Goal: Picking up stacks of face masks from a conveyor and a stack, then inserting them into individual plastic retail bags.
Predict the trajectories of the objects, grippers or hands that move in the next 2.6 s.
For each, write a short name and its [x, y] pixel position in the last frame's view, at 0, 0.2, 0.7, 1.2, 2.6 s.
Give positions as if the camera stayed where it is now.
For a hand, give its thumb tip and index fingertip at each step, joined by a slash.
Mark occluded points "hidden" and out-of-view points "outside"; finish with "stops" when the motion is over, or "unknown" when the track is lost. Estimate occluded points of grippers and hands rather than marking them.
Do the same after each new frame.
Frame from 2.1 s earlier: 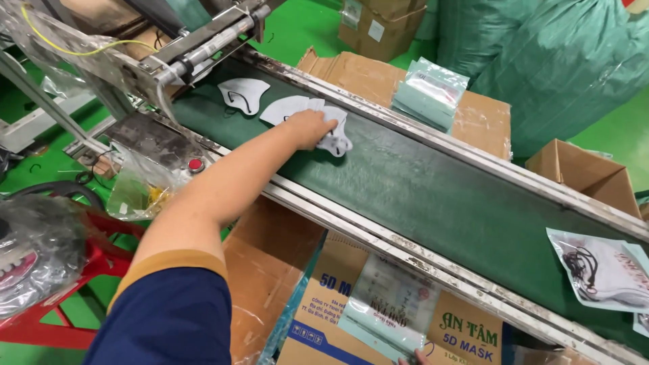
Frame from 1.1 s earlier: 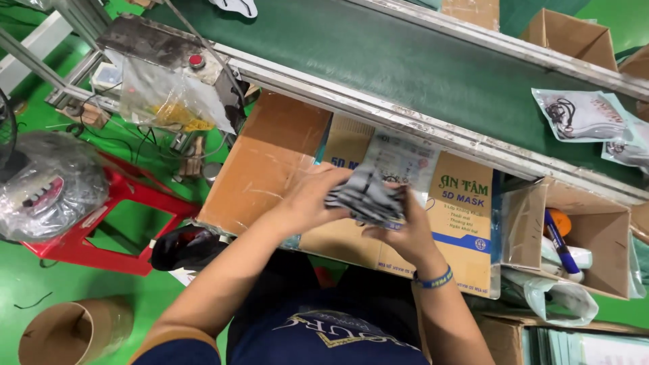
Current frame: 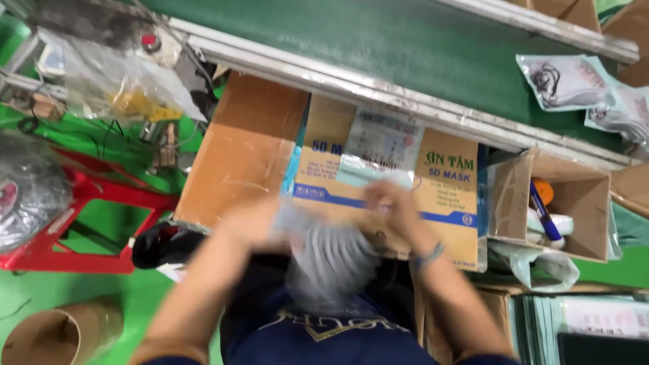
stack of gray face masks: [330, 262] [331, 220] [371, 236] [338, 203] hidden
mint green plastic retail bag: [381, 149] [382, 153] [383, 146] [390, 191] hidden
left hand: [310, 232]/[327, 209] [331, 219]/[336, 189] [372, 231]/[377, 217] [334, 199]/[346, 179] unknown
right hand: [367, 205]/[366, 187] [383, 188]/[383, 182] [386, 173]/[382, 161] [385, 183]/[373, 173] [488, 325]/[485, 317]

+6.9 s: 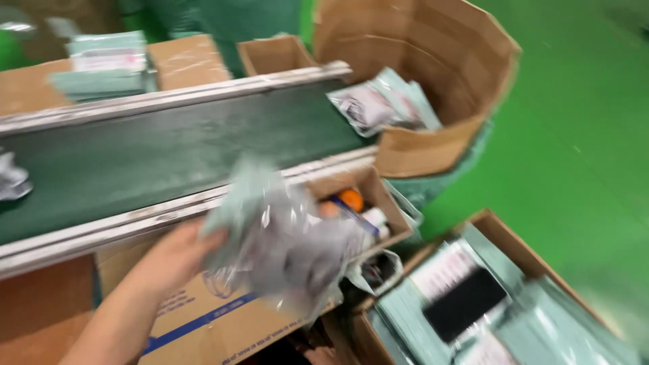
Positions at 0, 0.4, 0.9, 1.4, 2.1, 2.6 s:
stack of gray face masks: [299, 253] [288, 114] stops
mint green plastic retail bag: [279, 238] [290, 119] stops
stack of gray face masks: [10, 177] [10, 177] outside outside outside outside
left hand: [225, 237]/[243, 227] [262, 257]/[244, 213] outside outside outside outside

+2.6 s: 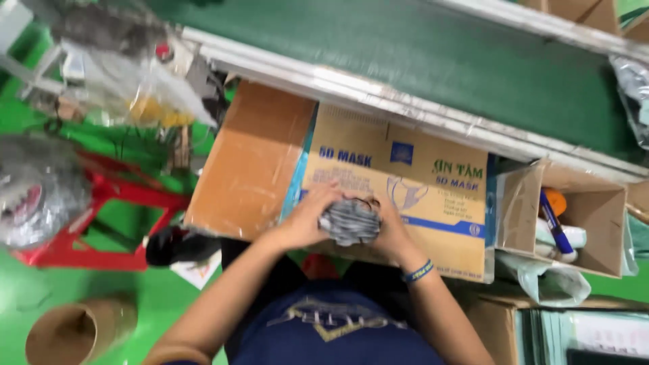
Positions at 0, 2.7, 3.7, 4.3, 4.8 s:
stack of gray face masks: [351, 221] [302, 167] [492, 181] [526, 126] [361, 245]
large stack of mint green bags: hidden [642, 71] [591, 179] [635, 121] [590, 202]
small stack of mint green bags: hidden hidden hidden outside [302, 289]
left hand: [329, 219]/[336, 185] [266, 196]/[262, 197] [455, 170]/[468, 159] [471, 122]/[487, 116] [353, 220]/[362, 196]
right hand: [348, 225]/[352, 194] outside [648, 191]/[641, 206] outside [411, 205]/[414, 172]

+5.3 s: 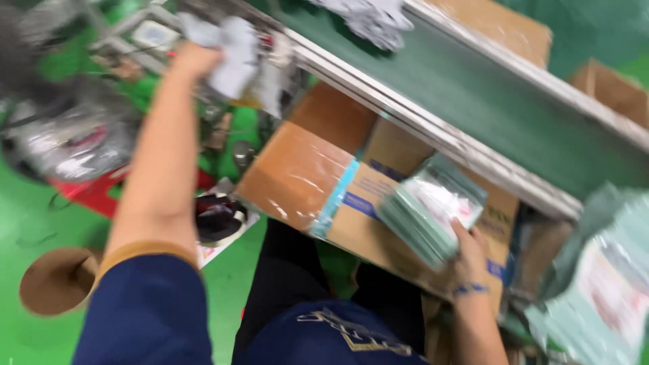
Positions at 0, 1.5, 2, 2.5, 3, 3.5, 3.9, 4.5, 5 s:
stack of gray face masks: [225, 53] [400, 227] [417, 213] [399, 319] [402, 318] [410, 315] [392, 315] [413, 218] outside
small stack of mint green bags: [433, 209] [458, 208] stops
mint green plastic retail bag: hidden [450, 249] [457, 223] [394, 305] [406, 308] [414, 306] [396, 305] [424, 212] outside
stack of gray face masks: [370, 18] [370, 18] [370, 18] [370, 18] [370, 18] [370, 18] [370, 18] [370, 18] [446, 63]
left hand: [228, 51]/[221, 43] [402, 225]/[425, 212] [410, 219]/[415, 209] [403, 300]/[401, 293] [420, 286]/[423, 275] [425, 281]/[430, 269] [414, 279]/[408, 270] [472, 197]/[467, 189] [441, 100]/[480, 48]
right hand: [457, 224]/[459, 220] [458, 226]/[451, 214] [412, 244]/[434, 215] [423, 299]/[431, 264] [443, 295]/[435, 281] [453, 294]/[449, 278] [456, 287]/[449, 274] [512, 267]/[504, 255] [471, 277]/[464, 271]

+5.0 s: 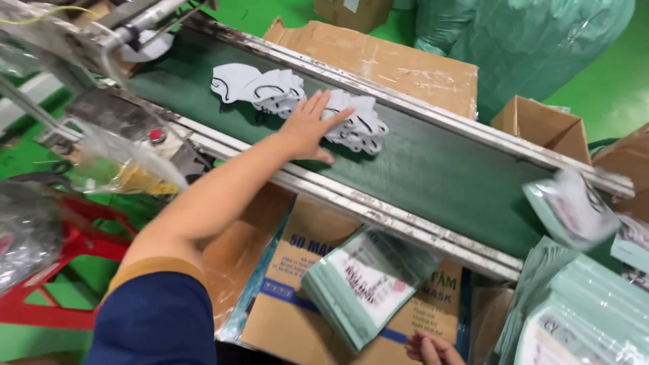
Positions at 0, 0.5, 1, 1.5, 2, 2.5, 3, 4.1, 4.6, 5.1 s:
stack of gray face masks: [350, 122] [386, 133] [271, 279] [244, 289] [265, 303] [256, 330] [314, 359] [299, 323] [325, 284] outside
mint green plastic retail bag: hidden hidden hidden hidden hidden [382, 257] [385, 260] [404, 286] [368, 263] outside
left hand: [342, 161]/[362, 110] [369, 153]/[368, 145] [258, 305]/[270, 241] [243, 305]/[247, 259] [241, 328]/[253, 270] [251, 329]/[269, 302] [327, 352]/[336, 327] [313, 308]/[320, 289] [322, 295]/[332, 277] outside/[313, 348]
right hand: [428, 340]/[421, 331] [366, 268]/[384, 247] [287, 308]/[302, 280] [240, 328]/[257, 270] [260, 324]/[262, 301] [346, 300]/[348, 291] [364, 287]/[366, 273] [338, 319]/[342, 288] [314, 335]/[321, 299] outside/[342, 358]

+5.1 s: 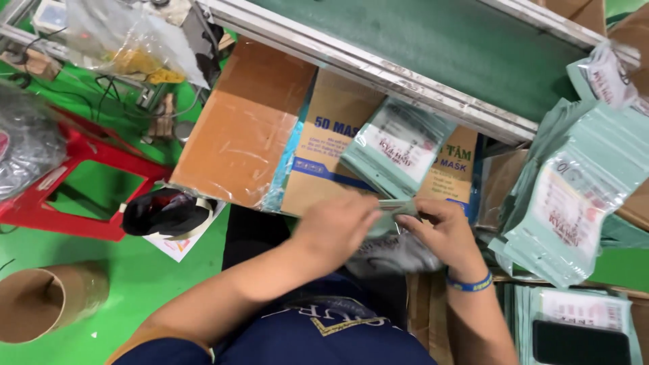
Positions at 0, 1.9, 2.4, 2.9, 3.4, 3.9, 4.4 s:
mint green plastic retail bag: [393, 238] [622, 50] [622, 50] [622, 50] hidden hidden hidden
stack of gray face masks: outside outside outside outside [385, 146] [310, 185] [330, 187]
left hand: [372, 222]/[372, 207] outside outside [364, 15]/outside [382, 175]/[379, 122] [295, 204]/[301, 155] [308, 197]/[310, 166]

